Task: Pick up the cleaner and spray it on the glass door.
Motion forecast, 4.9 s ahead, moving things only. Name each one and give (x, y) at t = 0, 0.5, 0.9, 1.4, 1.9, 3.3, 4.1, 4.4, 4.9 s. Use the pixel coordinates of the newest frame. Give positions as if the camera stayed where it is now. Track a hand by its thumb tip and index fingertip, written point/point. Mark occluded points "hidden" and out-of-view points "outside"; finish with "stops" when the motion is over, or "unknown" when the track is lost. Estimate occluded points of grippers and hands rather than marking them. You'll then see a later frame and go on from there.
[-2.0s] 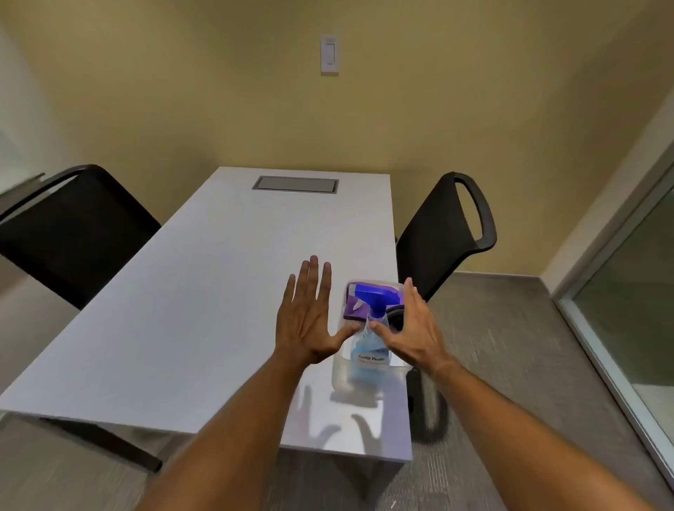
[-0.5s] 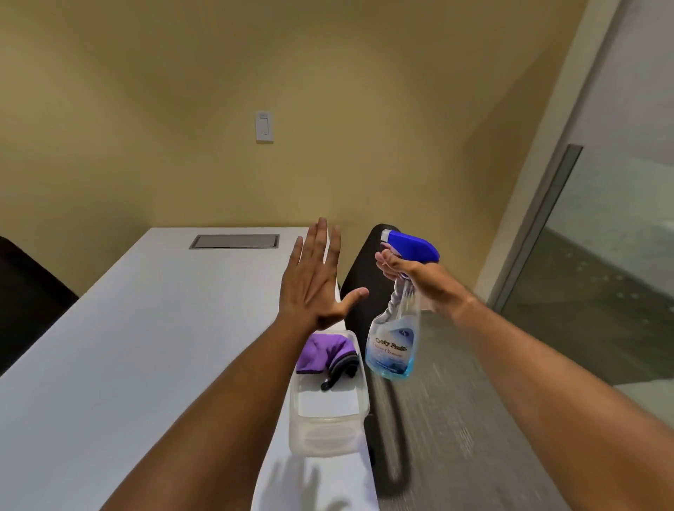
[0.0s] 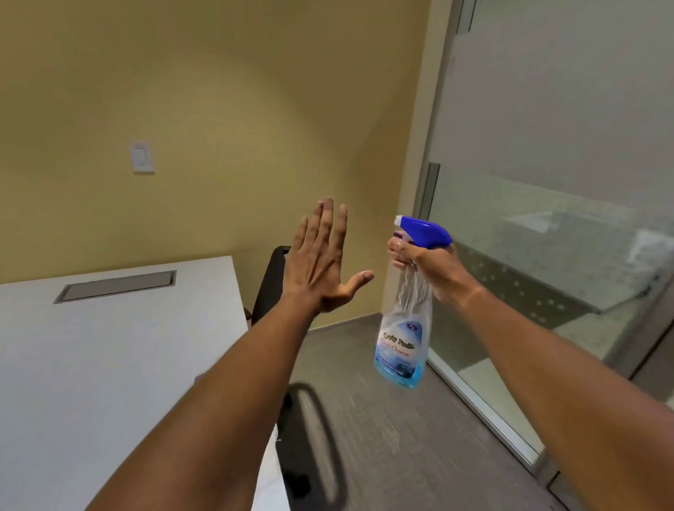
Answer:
clear spray bottle with blue nozzle: (406, 313) (658, 312) outside outside outside outside outside outside outside
left hand: (372, 268)/(338, 205) (616, 252)/(581, 178) outside outside outside outside outside outside outside
right hand: (391, 244)/(396, 236) (645, 228)/(663, 219) outside outside outside outside outside outside outside

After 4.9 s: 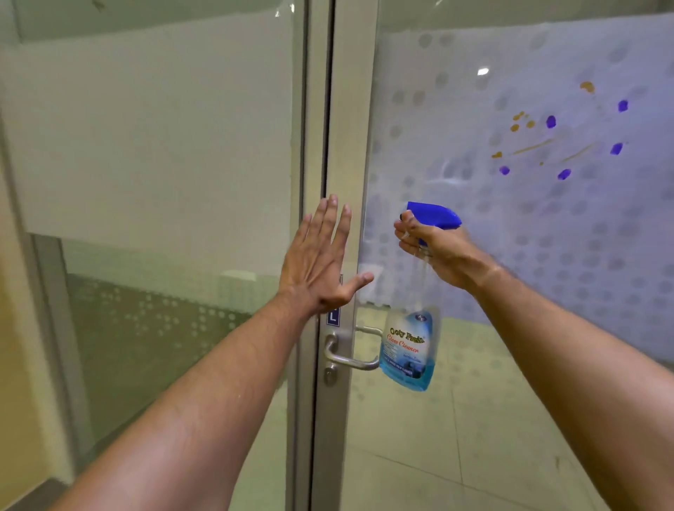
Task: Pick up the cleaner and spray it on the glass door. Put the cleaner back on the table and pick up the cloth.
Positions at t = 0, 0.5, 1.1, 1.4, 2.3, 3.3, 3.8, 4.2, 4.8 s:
clear spray bottle with blue nozzle: (414, 306) (263, 369) outside outside hidden hidden hidden hidden hidden
left hand: (366, 273)/(338, 206) (210, 323)/(162, 240) outside unknown
right hand: (397, 218)/(395, 226) (221, 263)/(244, 261) outside outside unknown

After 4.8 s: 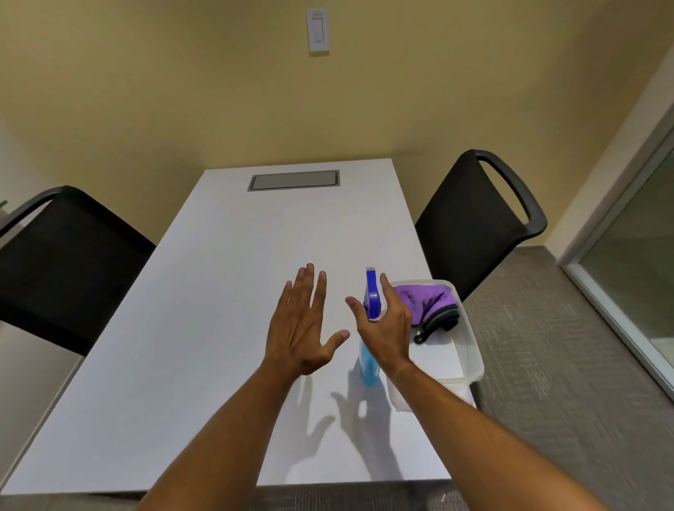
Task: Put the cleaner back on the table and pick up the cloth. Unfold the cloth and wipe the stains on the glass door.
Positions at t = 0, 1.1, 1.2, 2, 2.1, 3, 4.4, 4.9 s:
clear spray bottle with blue nozzle: (370, 337) (379, 316) (379, 316) (379, 316) (379, 316) (379, 316) (379, 316) hidden
purple cloth with black trim: (425, 307) (425, 307) (425, 307) (424, 302) (423, 302) (421, 293) outside outside
left hand: (350, 327)/(322, 273) (495, 338)/(450, 278) (494, 336)/(455, 278) (426, 301)/(411, 288) (420, 301)/(410, 287) (410, 286)/(405, 277) outside outside
right hand: (348, 302)/(380, 278) (474, 334)/(488, 288) (477, 329)/(488, 286) (442, 298)/(442, 293) (443, 298)/(441, 294) (439, 279)/(436, 274) outside outside

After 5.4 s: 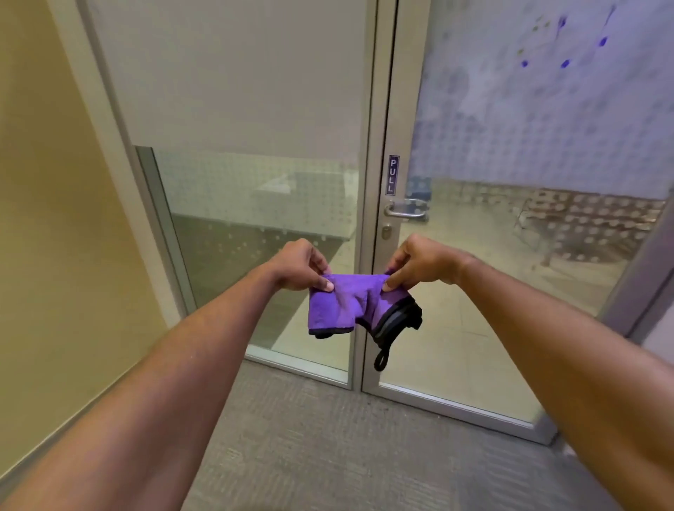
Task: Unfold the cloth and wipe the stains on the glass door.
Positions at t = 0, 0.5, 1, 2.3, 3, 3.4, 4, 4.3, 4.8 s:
purple cloth with black trim: (362, 308) (454, 256) (472, 227) (506, 193) (506, 193) (507, 190) (506, 168) (512, 131) (518, 78)
left hand: (334, 288)/(332, 278) (428, 237)/(425, 231) (462, 199)/(464, 195) (514, 163)/(523, 152) (512, 166)/(505, 162) (504, 167)/(496, 157) (492, 143)/(493, 129) (499, 101)/(494, 94) (503, 39)/(505, 28)
right hand: (393, 289)/(394, 278) (481, 249)/(482, 243) (493, 208)/(491, 209) (516, 169)/(514, 159) (514, 173)/(519, 166) (521, 170)/(526, 161) (535, 141)/(539, 131) (552, 101)/(550, 94) (570, 31)/(565, 24)

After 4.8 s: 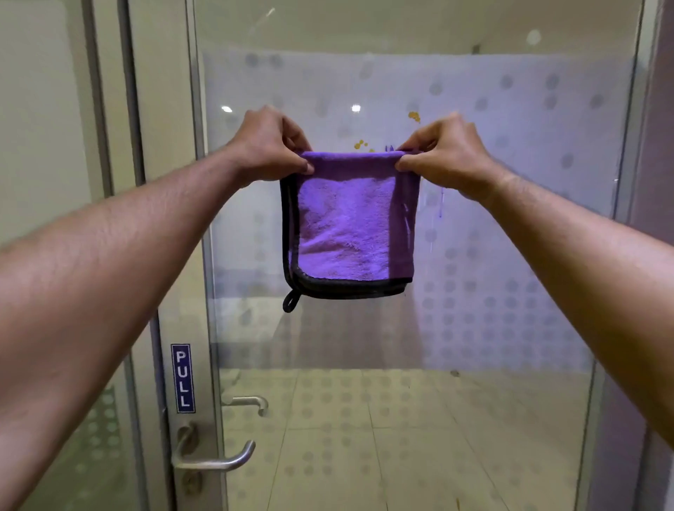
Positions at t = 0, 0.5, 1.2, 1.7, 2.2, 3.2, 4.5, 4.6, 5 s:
purple cloth with black trim: (351, 223) (364, 163) (363, 165) (429, 205) (428, 168) (449, 206) (404, 183) (400, 185) (423, 315)
left hand: (310, 167)/(310, 151) (326, 107)/(325, 98) (287, 131)/(271, 89) (297, 138)/(272, 91) (300, 140)/(272, 91) (303, 160)/(278, 111) (316, 181)/(292, 135) (316, 181)/(292, 135) (324, 203)/(300, 158)
right hand: (405, 159)/(396, 150) (413, 101)/(402, 90) (310, 151)/(357, 106) (400, 192)/(421, 151) (388, 165)/(399, 124) (415, 199)/(439, 159) (378, 187)/(376, 148) (376, 198)/(366, 164) (413, 320)/(386, 293)

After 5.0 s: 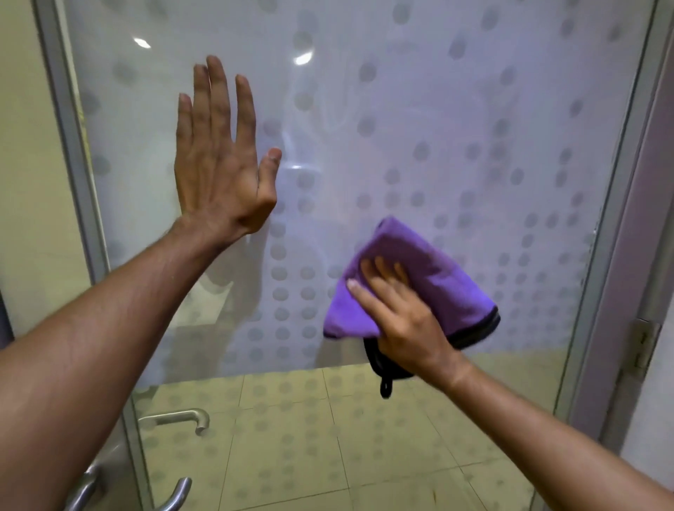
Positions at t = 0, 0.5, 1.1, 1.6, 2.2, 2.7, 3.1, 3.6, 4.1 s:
purple cloth with black trim: (409, 299) (419, 208) (426, 291) (426, 356) (415, 342) (419, 190) (408, 131) (368, 55) (519, 138)
left hand: (276, 146)/(236, 68) (286, 164)/(246, 93) (297, 234)/(262, 174) (299, 239)/(265, 179) (298, 240)/(262, 175) (290, 193)/(254, 118) (264, 122)/(223, 30) (261, 111)/(221, 22) (259, 114)/(218, 24)
right hand: (395, 305)/(361, 273) (397, 225)/(389, 161) (411, 301)/(397, 252) (408, 348)/(384, 314) (400, 343)/(375, 300) (395, 183)/(414, 117) (371, 125)/(363, 66) (332, 41)/outside (506, 108)/(551, 69)

